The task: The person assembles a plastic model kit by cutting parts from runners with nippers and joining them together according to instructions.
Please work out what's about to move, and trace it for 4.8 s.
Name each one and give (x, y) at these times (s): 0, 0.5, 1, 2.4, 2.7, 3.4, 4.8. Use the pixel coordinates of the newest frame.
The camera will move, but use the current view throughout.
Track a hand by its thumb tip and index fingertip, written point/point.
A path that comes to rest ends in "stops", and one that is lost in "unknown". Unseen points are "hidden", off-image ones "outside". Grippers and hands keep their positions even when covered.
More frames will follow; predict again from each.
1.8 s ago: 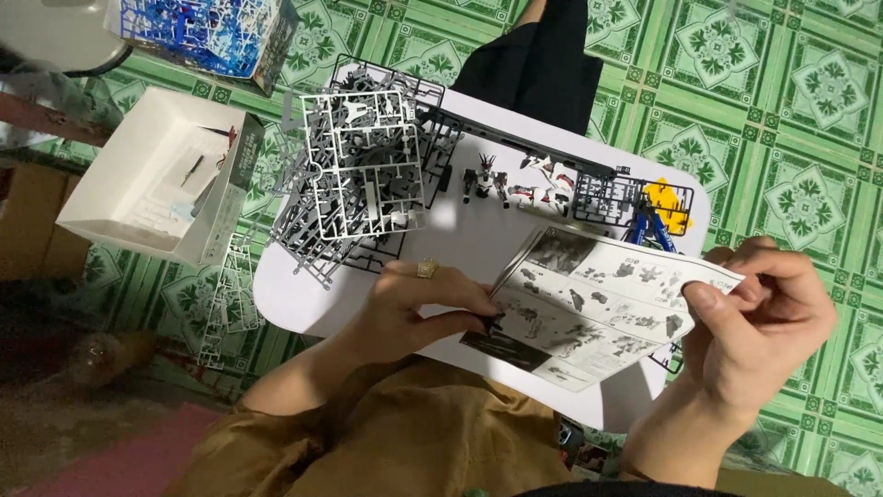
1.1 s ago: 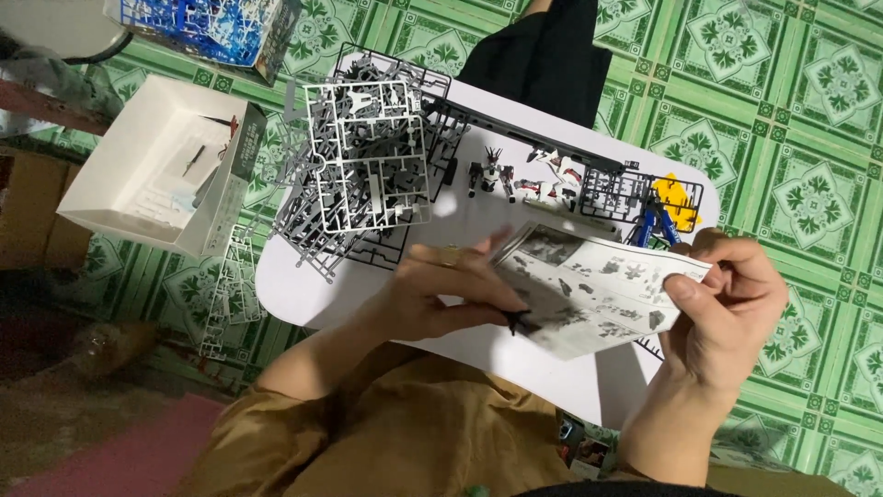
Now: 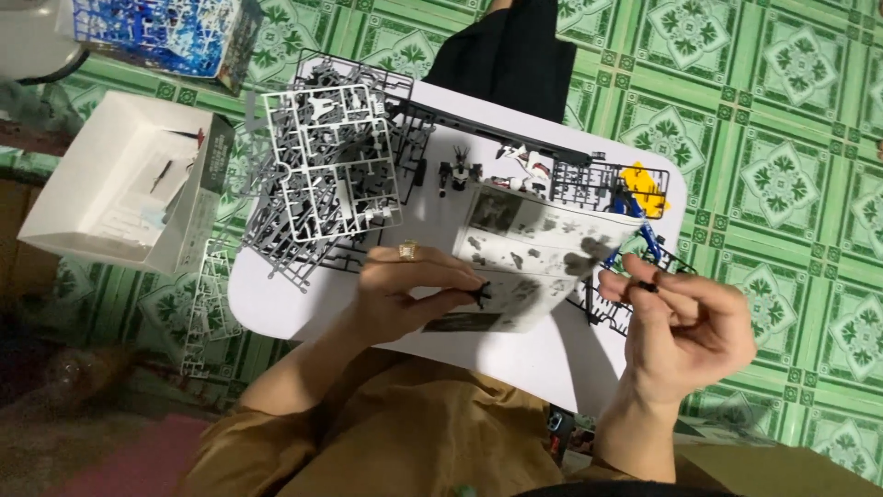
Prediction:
instruction booklet: (531, 262) (553, 270) (560, 272) (572, 279) (573, 287) (481, 269) (490, 307)
black pronged model part: (480, 294) (491, 313) (494, 316) (496, 355) (495, 368) (478, 254) (471, 255)
tiny black model piece: (647, 287) (593, 305) (578, 300) (591, 320) (595, 330) (493, 257) (497, 260)
left hand: (470, 303)/(473, 288) (479, 321)/(482, 308) (482, 327)/(484, 313) (482, 360)/(486, 348) (481, 373)/(483, 363) (472, 255)/(473, 245) (464, 259)/(465, 251)
right hand: (646, 287)/(666, 287) (589, 312)/(611, 308) (582, 304)/(592, 294) (592, 315)/(607, 313) (596, 325)/(616, 326) (500, 258)/(495, 255) (500, 264)/(503, 261)

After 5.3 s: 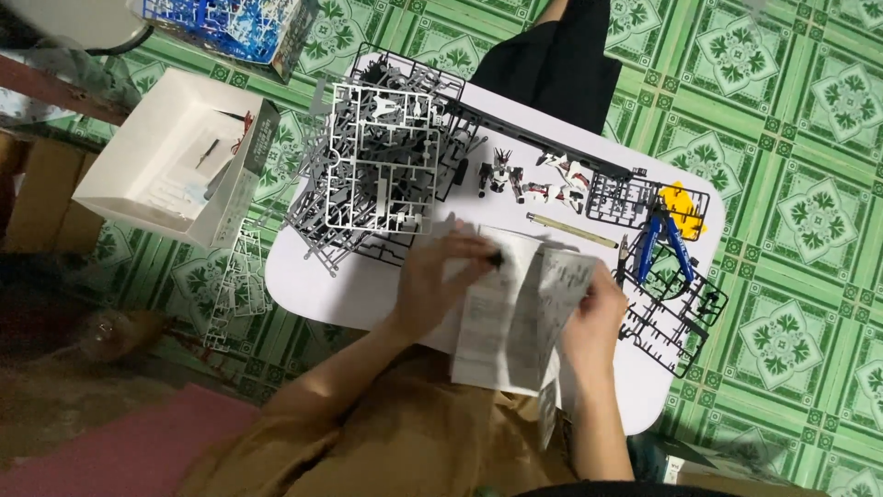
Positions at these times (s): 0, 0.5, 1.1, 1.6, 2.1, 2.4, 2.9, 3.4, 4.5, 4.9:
instruction booklet: (521, 315) (573, 301) (589, 300) (591, 304) (563, 295) (569, 297) (574, 305) (555, 302) (533, 282) (517, 296)
black pronged model part: (495, 258) (550, 355) (537, 319) (538, 318) (538, 282) (538, 278) (536, 281) (536, 276) (519, 253) (529, 315)
tiny black model piece: (571, 260) (631, 251) (679, 271) (674, 279) (644, 254) (644, 259) (641, 284) (624, 267) (579, 232) hidden
left hand: (495, 271)/(495, 257) (534, 366)/(541, 350) (522, 329)/(529, 314) (523, 330)/(530, 312) (526, 294)/(530, 276) (527, 292)/(528, 274) (523, 295)/(525, 286) (525, 291)/(529, 277) (512, 265)/(513, 253) (521, 319)/(521, 315)
right hand: (562, 288)/(561, 291) (635, 255)/(641, 252) (679, 278)/(690, 266) (674, 283)/(685, 276) (646, 260)/(657, 251) (647, 266)/(656, 255) (646, 290)/(657, 284) (628, 272)/(640, 266) (584, 237)/(582, 232) (587, 251)/(584, 253)

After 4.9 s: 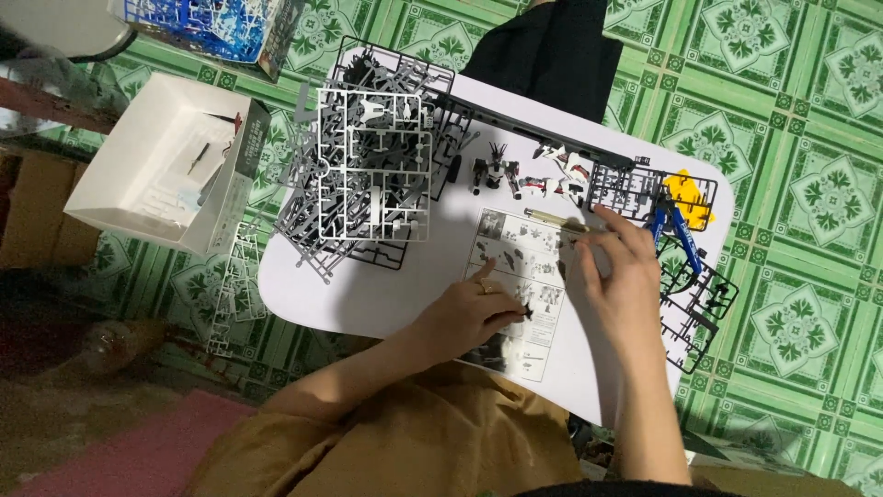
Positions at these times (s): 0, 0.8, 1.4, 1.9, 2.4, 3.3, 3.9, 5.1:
instruction booklet: (513, 293) (513, 285) (485, 355) stops
black pronged model part: (526, 312) (523, 283) (613, 235) (708, 278) (737, 317) (729, 311) (720, 335) (719, 332)
tiny black model piece: hidden hidden (631, 231) (721, 270) (745, 293) (754, 304) (731, 318) (721, 319)
left hand: (518, 316)/(518, 312) (516, 291)/(514, 284) (587, 231)/(608, 247) (673, 305)/(735, 278) (693, 330)/(751, 299) (695, 339)/(746, 306) (685, 357)/(749, 349) (680, 360)/(737, 340)
right hand: (584, 245)/(582, 246) (555, 243)/(552, 240) (636, 239)/(640, 232) (729, 279)/(746, 265) (750, 300)/(762, 289) (767, 329)/(769, 308) (738, 330)/(765, 329) (717, 321)/(765, 334)

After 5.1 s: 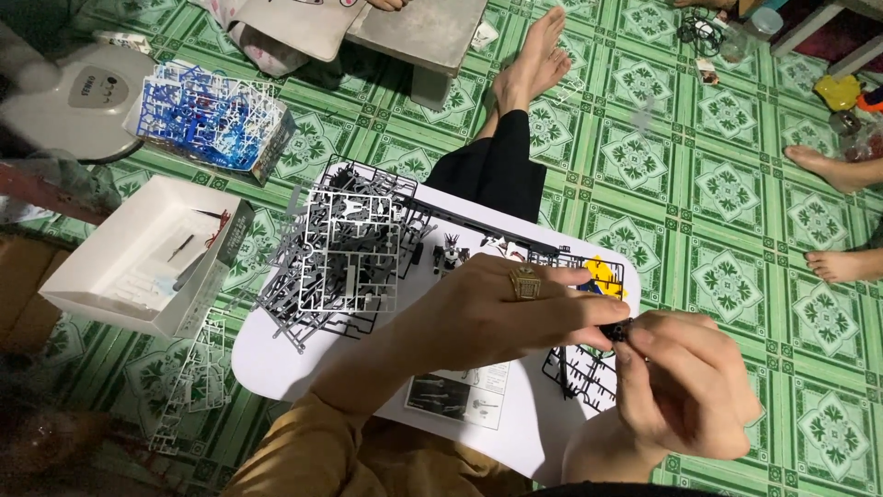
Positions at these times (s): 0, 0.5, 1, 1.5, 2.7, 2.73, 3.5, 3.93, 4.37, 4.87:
black pronged model part: (615, 331) (610, 325) (583, 301) (575, 304) (605, 319) (606, 321) (579, 304) (596, 312) (604, 311) (592, 294)
left hand: (588, 343)/(613, 317) (586, 350)/(605, 317) (565, 319)/(581, 296) (556, 315)/(575, 299) (562, 344)/(585, 323) (562, 346)/(586, 325) (559, 318)/(580, 293) (575, 330)/(597, 308) (572, 308)/(595, 308) (591, 320)/(605, 275)
right hand: (623, 338)/(650, 338) (605, 340)/(636, 329) (572, 317)/(601, 296) (565, 327)/(591, 306) (618, 336)/(618, 317) (615, 338)/(619, 317) (572, 319)/(611, 303) (597, 330)/(606, 307) (596, 324)/(610, 313) (599, 315)/(617, 305)

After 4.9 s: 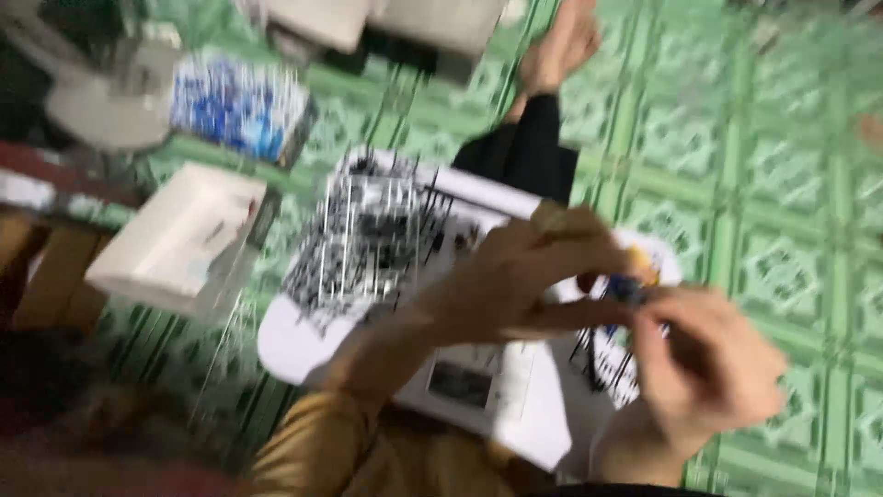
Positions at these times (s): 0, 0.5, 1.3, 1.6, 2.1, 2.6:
black pronged model part: (625, 291) (517, 271) (472, 346) (469, 351) (475, 356) (500, 347)
left hand: (623, 320)/(639, 274) (523, 289)/(521, 263) (466, 352)/(471, 345) (469, 355)/(473, 345) (473, 362)/(476, 346) (488, 350)/(492, 342)
right hand: (633, 311)/(653, 302) (769, 359)/(759, 369) (467, 362)/(479, 354) (470, 359)/(474, 365) (474, 362)/(476, 377) (495, 357)/(499, 358)

